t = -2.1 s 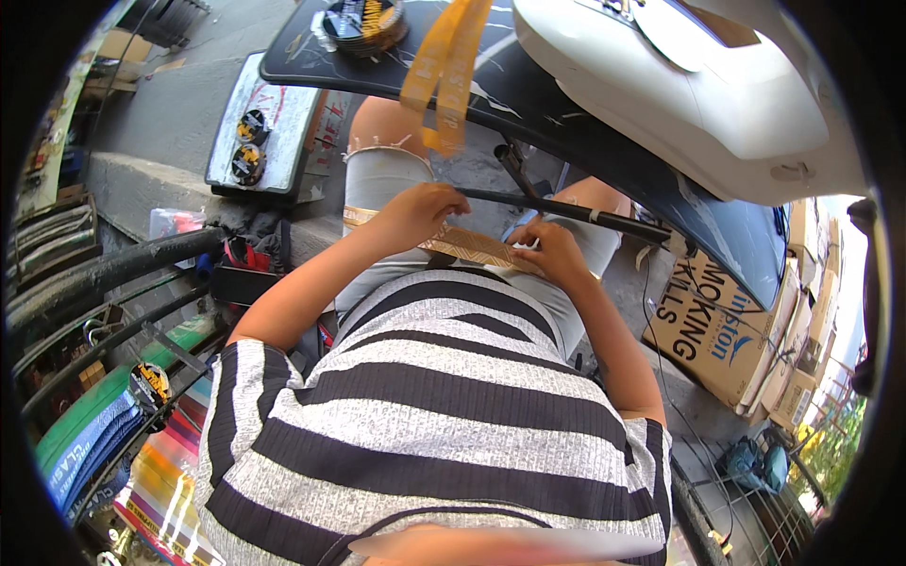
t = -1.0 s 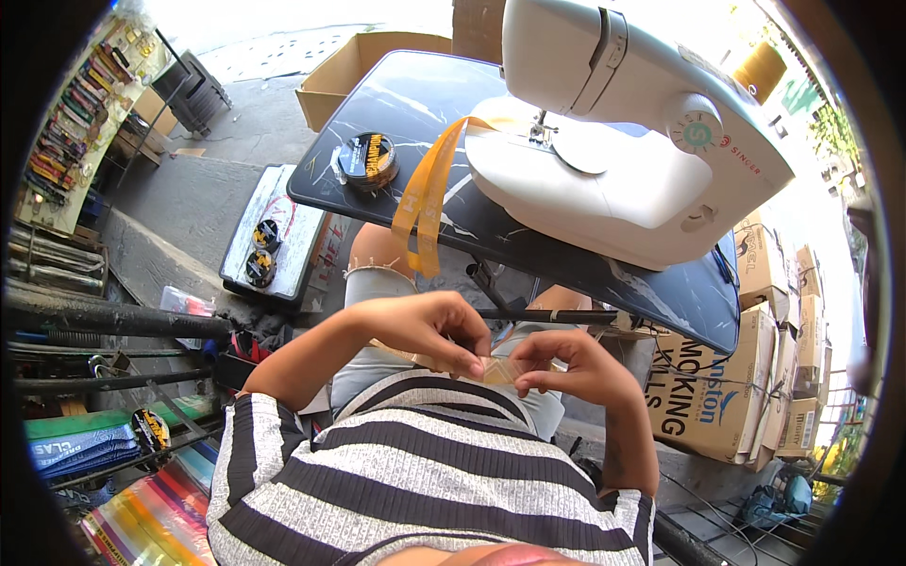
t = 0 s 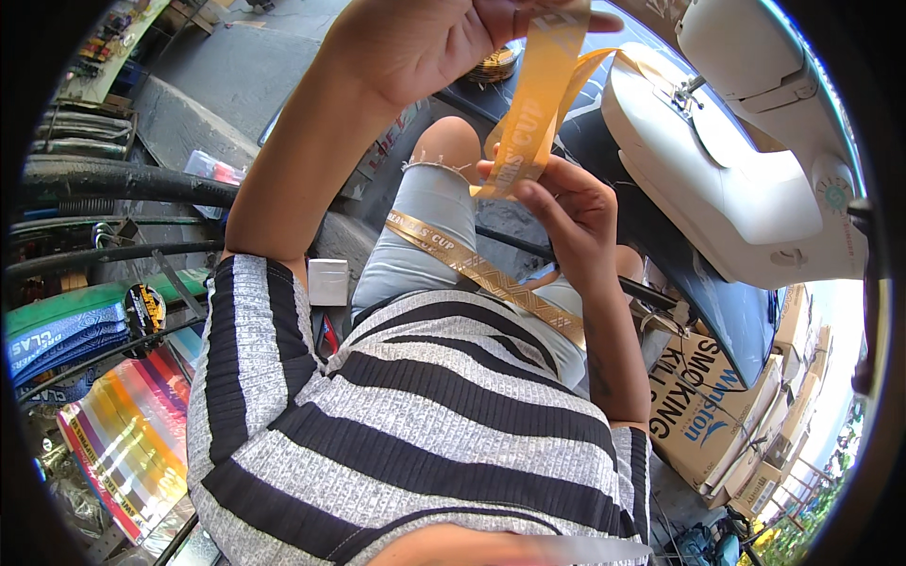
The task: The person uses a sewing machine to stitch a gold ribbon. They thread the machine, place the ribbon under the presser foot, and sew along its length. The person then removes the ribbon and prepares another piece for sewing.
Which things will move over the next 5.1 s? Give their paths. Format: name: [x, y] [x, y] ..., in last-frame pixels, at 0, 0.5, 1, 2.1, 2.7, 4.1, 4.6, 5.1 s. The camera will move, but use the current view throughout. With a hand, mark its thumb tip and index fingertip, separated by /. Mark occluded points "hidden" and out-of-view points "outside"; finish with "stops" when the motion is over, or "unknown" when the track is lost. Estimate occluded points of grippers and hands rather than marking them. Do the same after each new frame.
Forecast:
gold printed ribbon: [535, 106] [487, 157] [441, 173] [472, 156] [468, 158] [550, 206] [579, 212] [569, 211]
left hand: outside [480, 207]/[529, 201] [433, 125]/[452, 93] [469, 146]/[445, 75] [458, 139]/[442, 72] [529, 235]/[562, 227] [563, 200]/[566, 196] [559, 199]/[564, 196]
right hand: [520, 184]/[502, 153] [504, 101]/[455, 78] [476, 232]/[475, 220] [534, 200]/[518, 207] [527, 202]/[515, 204] [581, 218]/[563, 211] [576, 228]/[590, 205] [579, 206]/[586, 205]

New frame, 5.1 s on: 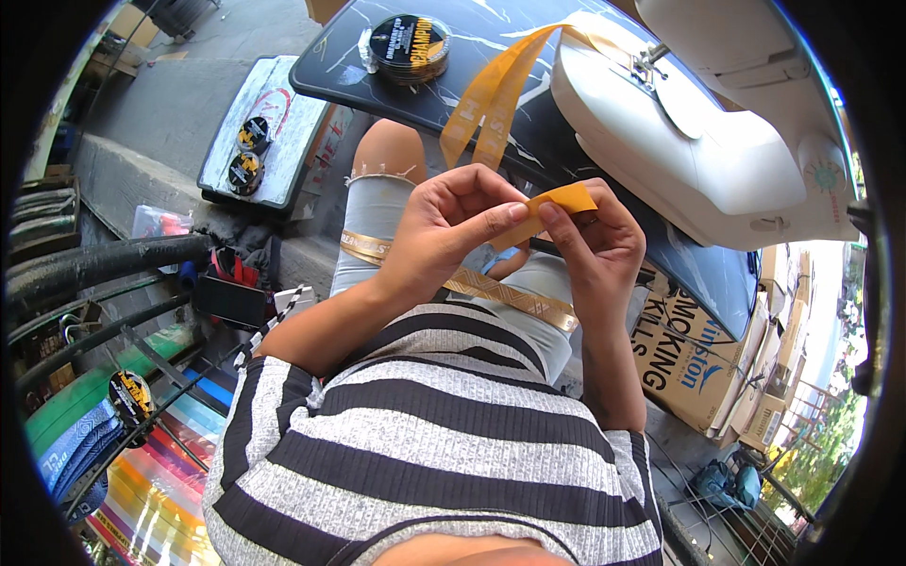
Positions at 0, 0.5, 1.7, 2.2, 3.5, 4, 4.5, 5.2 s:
gold printed ribbon: [531, 219] [427, 169] [420, 186] [425, 185] [570, 258] [577, 255] stops
round champion medal: [409, 42] [409, 42] [411, 40] [444, 18] [634, 249] [629, 254] [608, 244] [597, 240]
left hand: [518, 210]/[523, 203] [410, 167]/[428, 174] [410, 173]/[417, 190] [414, 171]/[417, 187] [560, 249]/[558, 247] [562, 235]/[564, 245] [567, 243]/[567, 245] [581, 251]/[563, 255]
right hand: [542, 212]/[549, 207] [436, 68]/[453, 42] [386, 79]/[405, 18] [415, 26]/outside [653, 235]/[621, 177] [657, 253]/[620, 183] [636, 240]/[600, 178] [609, 244]/[596, 183]

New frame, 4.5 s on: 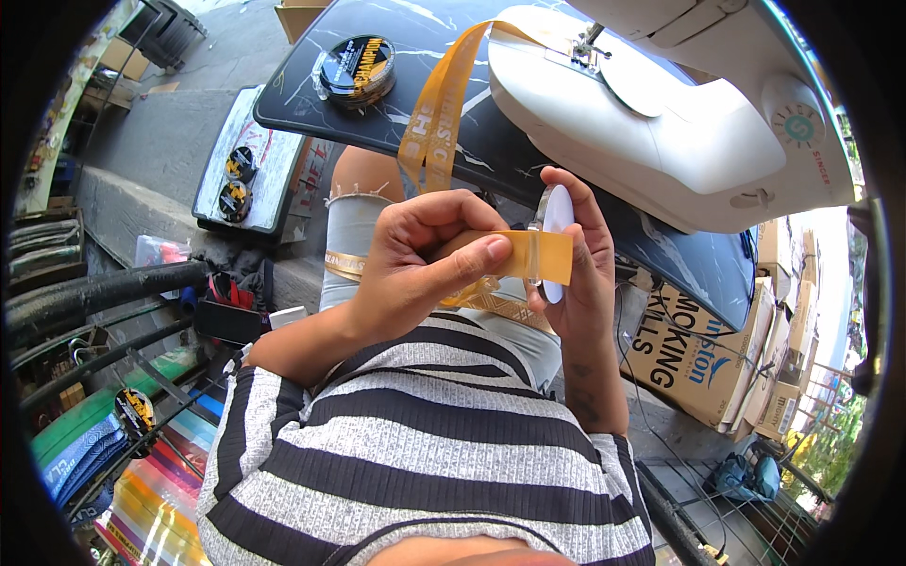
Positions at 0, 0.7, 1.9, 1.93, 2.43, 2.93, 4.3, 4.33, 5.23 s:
gold printed ribbon: [512, 255] [516, 261] [502, 248] [504, 248] [510, 262] [505, 223] [456, 125] stops
round champion medal: [556, 241] [548, 238] [606, 256] [608, 256] [605, 259] [597, 244] [639, 113] [638, 112] [630, 91]
left hand: [498, 244]/[504, 246] [513, 251]/[502, 257] [535, 270]/[517, 246] [535, 270]/[517, 247] [546, 286]/[527, 266] [520, 249]/[498, 244] [575, 76]/[560, 67] [573, 76]/[557, 63] [563, 56]/[546, 47]
right hand: [581, 232]/[546, 173] [555, 241]/[546, 179] [545, 260]/[626, 207] [546, 260]/[627, 207] [554, 282]/[608, 204] [545, 266]/[607, 195] [610, 139]/[609, 95] [610, 138]/[608, 95] [605, 126]/[596, 84]

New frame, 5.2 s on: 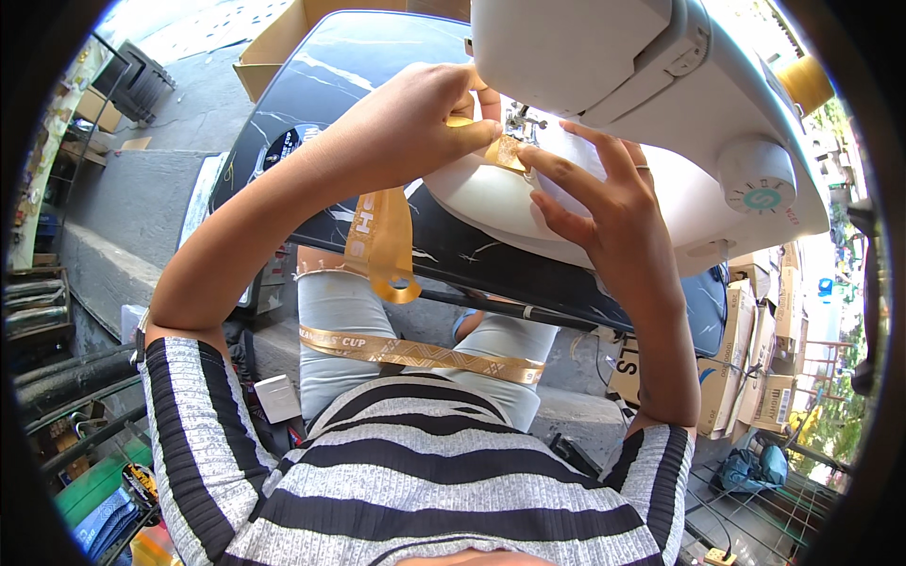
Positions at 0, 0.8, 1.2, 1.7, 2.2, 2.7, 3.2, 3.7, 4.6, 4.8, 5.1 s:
gold printed ribbon: [389, 226] [387, 217] [388, 212] [387, 209] [387, 209] [390, 208] [389, 211] [385, 245] [500, 121] [507, 129] [512, 132]
round champion medal: [569, 158] [567, 158] [570, 160] [569, 158] [568, 155] [576, 153] [576, 152] [585, 149] [595, 159] stops
left hand: [496, 128]/[481, 116] [496, 135]/[486, 107] [500, 132]/[490, 84] [503, 134]/[486, 81] [501, 134]/[488, 90] [505, 126]/[482, 95] [501, 120]/[477, 94] [469, 134]/[446, 94] [492, 165]/[481, 111] stops
right hand: [545, 197]/[532, 156] [551, 187]/[529, 148] [550, 186]/[532, 146] [549, 183]/[537, 147] [550, 176]/[537, 139] [549, 172]/[577, 144] [550, 169]/[577, 137] [558, 167]/[586, 138] [585, 199]/[622, 161] stops

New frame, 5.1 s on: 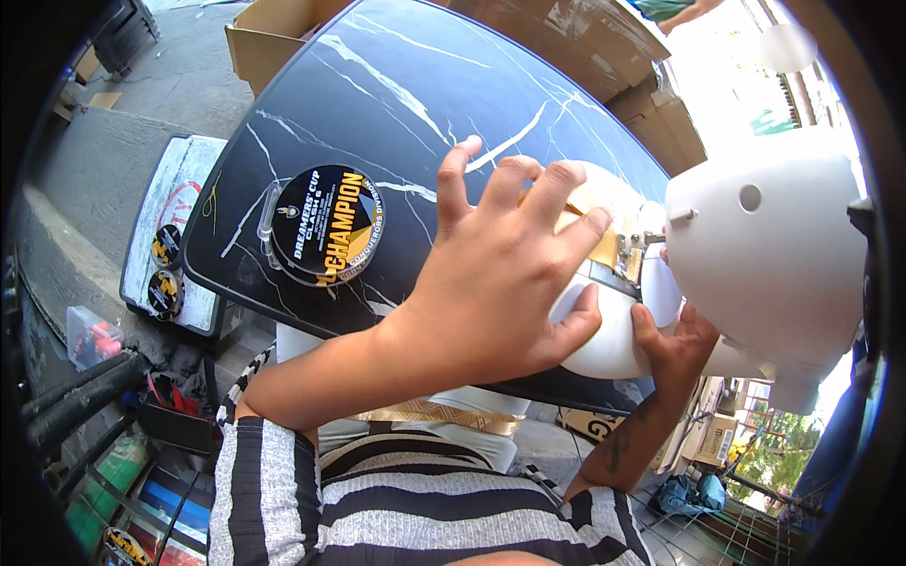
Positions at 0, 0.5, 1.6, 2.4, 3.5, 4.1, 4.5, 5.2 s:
gold printed ribbon: [597, 241] [462, 304] stops
gold printed ribbon: [439, 413] [439, 413] [401, 398] [576, 401] [468, 441] [389, 410] [379, 400] [388, 412]
left hand: [582, 294]/[584, 221] [483, 441]/[504, 443] [391, 400]/[389, 392] outside/[645, 512] [450, 558]/[484, 469] [399, 483]/[403, 396] [399, 477]/[393, 380] [411, 472]/[386, 377]
right hand: [628, 309]/[671, 275] [537, 494]/[558, 482] [431, 404]/[431, 398] [582, 499]/[576, 482] [506, 528]/[464, 507] [427, 491]/[414, 475] [433, 480]/[411, 468] [454, 481]/[441, 467]

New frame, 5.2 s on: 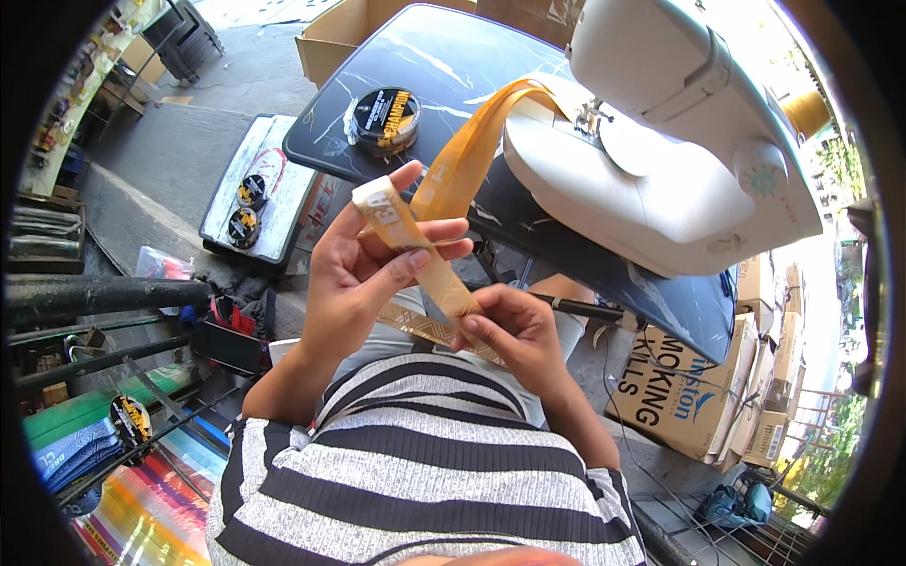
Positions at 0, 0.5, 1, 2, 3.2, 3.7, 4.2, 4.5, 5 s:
gold printed ribbon: [418, 255] [407, 248] [382, 208] [411, 247] [411, 245] [405, 244] [399, 246] [405, 249] [404, 257]
left hand: [421, 251]/[411, 169] [435, 266]/[417, 185] [390, 199]/[356, 137] [401, 224]/[380, 153] [396, 224]/[381, 157] [379, 215]/[367, 158] [374, 217]/[365, 159] [381, 222]/[367, 158] [391, 234]/[379, 163]
right hand: [468, 323]/[458, 312] [458, 298]/[448, 287] [465, 257]/[453, 249] [486, 292]/[475, 287] [482, 299]/[482, 292] [484, 303]/[483, 289] [482, 301]/[480, 292] [480, 305]/[480, 283] [464, 298]/[463, 279]

